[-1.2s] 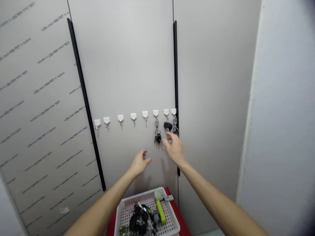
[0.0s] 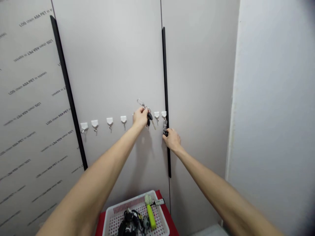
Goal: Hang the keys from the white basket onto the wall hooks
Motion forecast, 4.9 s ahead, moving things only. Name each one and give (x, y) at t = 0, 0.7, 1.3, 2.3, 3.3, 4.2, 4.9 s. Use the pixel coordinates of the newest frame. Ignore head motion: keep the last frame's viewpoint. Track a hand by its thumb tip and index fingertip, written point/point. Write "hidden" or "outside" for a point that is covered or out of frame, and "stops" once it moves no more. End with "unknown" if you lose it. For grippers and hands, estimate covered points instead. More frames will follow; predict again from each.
black key on silver carabiner: (148, 114) (115, 200) hidden hidden hidden hidden hidden
black and brass key on clip: (165, 127) (158, 132) (150, 132) hidden hidden (157, 146) (163, 136)
ring of wide black-headed keys: (166, 133) (153, 135) (146, 133) hidden hidden hidden hidden
left hand: (147, 110)/(149, 113) (117, 190)/(122, 185) (95, 150)/(95, 138) (114, 151)/(122, 170) outside/(111, 233) (151, 153)/(153, 144) (147, 168)/(148, 160)
right hand: (164, 135)/(164, 133) (154, 132)/(156, 131) (146, 131)/(147, 130) (142, 145)/(139, 164) (117, 230)/(113, 228) (156, 136)/(155, 140) (167, 132)/(166, 132)

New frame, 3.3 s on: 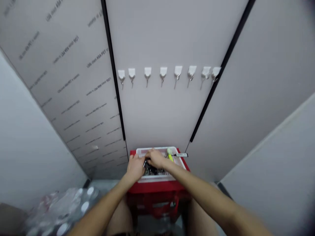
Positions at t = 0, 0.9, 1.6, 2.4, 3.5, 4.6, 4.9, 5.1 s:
black and brass key on clip: hidden (200, 108) (205, 100) stops
ring of wide black-headed keys: hidden hidden hidden (157, 160) (199, 97) (200, 92) stops
left hand: (144, 169)/(145, 163) (199, 111)/(201, 103) (183, 127)/(184, 120) (156, 160)/(156, 159) (203, 99)/(203, 94) (154, 162)/(156, 158) (152, 155)/(154, 155) (153, 146)/(154, 147)
right hand: (149, 162)/(145, 161) (210, 94)/(206, 98) (215, 95)/(213, 95) (164, 162)/(161, 161) (210, 87)/(207, 90) (163, 159)/(161, 158) (162, 155)/(161, 156) (160, 152)/(157, 148)

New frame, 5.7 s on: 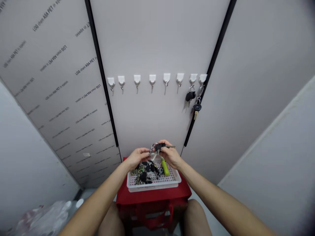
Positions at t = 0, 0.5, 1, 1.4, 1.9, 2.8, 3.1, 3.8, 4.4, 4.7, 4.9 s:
lanyard keychain with neon tag: (165, 167) (165, 167) (165, 167) (165, 167) (165, 167) (164, 167) (163, 166) (160, 164) (163, 167) (171, 142) (169, 119)
black key on silver carabiner: (157, 148) (165, 141) (177, 98) (176, 103) stops
left hand: (151, 153)/(151, 151) (166, 126)/(169, 124) (178, 104)/(182, 95) (149, 148)/(151, 142) (142, 171)/(146, 167) (143, 171)/(146, 168) (143, 171)/(146, 168) (154, 162)/(155, 170) (166, 154)/(166, 157) (173, 126)/(174, 126) (174, 102)/(175, 103)
right hand: (160, 148)/(160, 144) (167, 131)/(164, 131) (182, 86)/(177, 89) (169, 132)/(167, 127) (155, 163)/(153, 163) (162, 168)/(158, 163) (163, 176)/(158, 168) (163, 175)/(160, 169) (161, 150)/(160, 148) (171, 117)/(172, 116) (173, 92)/(173, 92)

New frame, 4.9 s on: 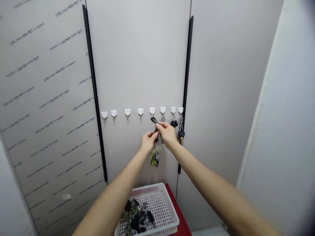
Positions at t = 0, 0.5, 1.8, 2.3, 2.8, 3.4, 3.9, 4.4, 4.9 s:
bunch of small black and silver keys: hidden hidden (142, 198) (148, 197) (144, 176) (141, 123) (141, 125) (140, 128) (140, 128)
left hand: (158, 133)/(160, 133) (153, 139)/(153, 135) (142, 197)/(145, 194) unknown
right hand: (156, 125)/(157, 124) (153, 125)/(153, 124) (144, 192)/(144, 191) (151, 195)/(149, 190) (146, 169)/(146, 171) (143, 118)/(141, 119) (142, 119)/(141, 121) (139, 169)/(137, 166) (133, 200)/(131, 198)

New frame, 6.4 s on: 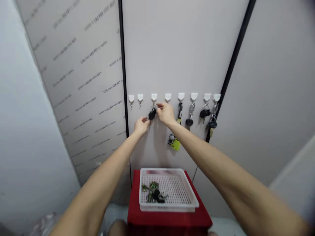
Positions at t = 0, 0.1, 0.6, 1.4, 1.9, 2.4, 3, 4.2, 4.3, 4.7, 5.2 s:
bunch of brass keys: (150, 190) (150, 190) (152, 189) (163, 173) (155, 171) (149, 154) (140, 117) stops
black key with silver keys: (158, 196) (158, 196) (158, 196) (158, 196) (158, 196) (158, 196) (158, 196) (155, 174) (151, 168) (129, 119) (128, 109)
left hand: (149, 121)/(148, 118) (149, 135)/(149, 131) (149, 186)/(153, 182) (162, 180)/(165, 178) (154, 162)/(157, 165) (149, 141)/(150, 144) (136, 111)/(140, 107) (153, 170)/(154, 173) (150, 164)/(151, 167) (131, 113)/(132, 114) (128, 103)/(129, 104)
right hand: (159, 108)/(155, 105) (160, 123)/(157, 118) (156, 185)/(153, 177) (164, 165)/(165, 164) (165, 162)/(165, 158) (151, 144)/(152, 146) (140, 106)/(139, 107) (157, 175)/(154, 171) (153, 170)/(150, 169) (133, 117)/(133, 115) (133, 109)/(131, 110)

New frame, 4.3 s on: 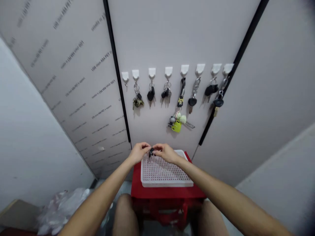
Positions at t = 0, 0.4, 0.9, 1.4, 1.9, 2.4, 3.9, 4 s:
bunch of brass keys: (138, 101) (138, 101) (138, 101) (138, 101) (138, 101) (137, 96) (123, 94) (128, 85)
bunch of small black and silver keys: (166, 94) (166, 94) (166, 94) (166, 94) (166, 94) (166, 92) (156, 152) (168, 172)
ring of black-headed keys: (151, 94) (151, 94) (151, 94) (151, 94) (151, 94) (151, 94) (154, 141) (158, 158)
black key with silver keys: (151, 152) (123, 101) (122, 90) (127, 92) (127, 92) (126, 89) (120, 103) (129, 93)
left hand: (151, 149)/(151, 151) (126, 95)/(127, 97) (122, 85)/(124, 86) (154, 130)/(145, 114) (184, 98)/(163, 71) (141, 101)/(132, 91) (122, 85)/(124, 88) (123, 77)/(125, 80)
right hand: (154, 154)/(151, 153) (129, 100)/(129, 98) (128, 91)/(127, 93) (159, 137)/(157, 123) (179, 98)/(195, 66) (166, 92)/(170, 85) (160, 144)/(160, 147) (164, 160)/(163, 162)

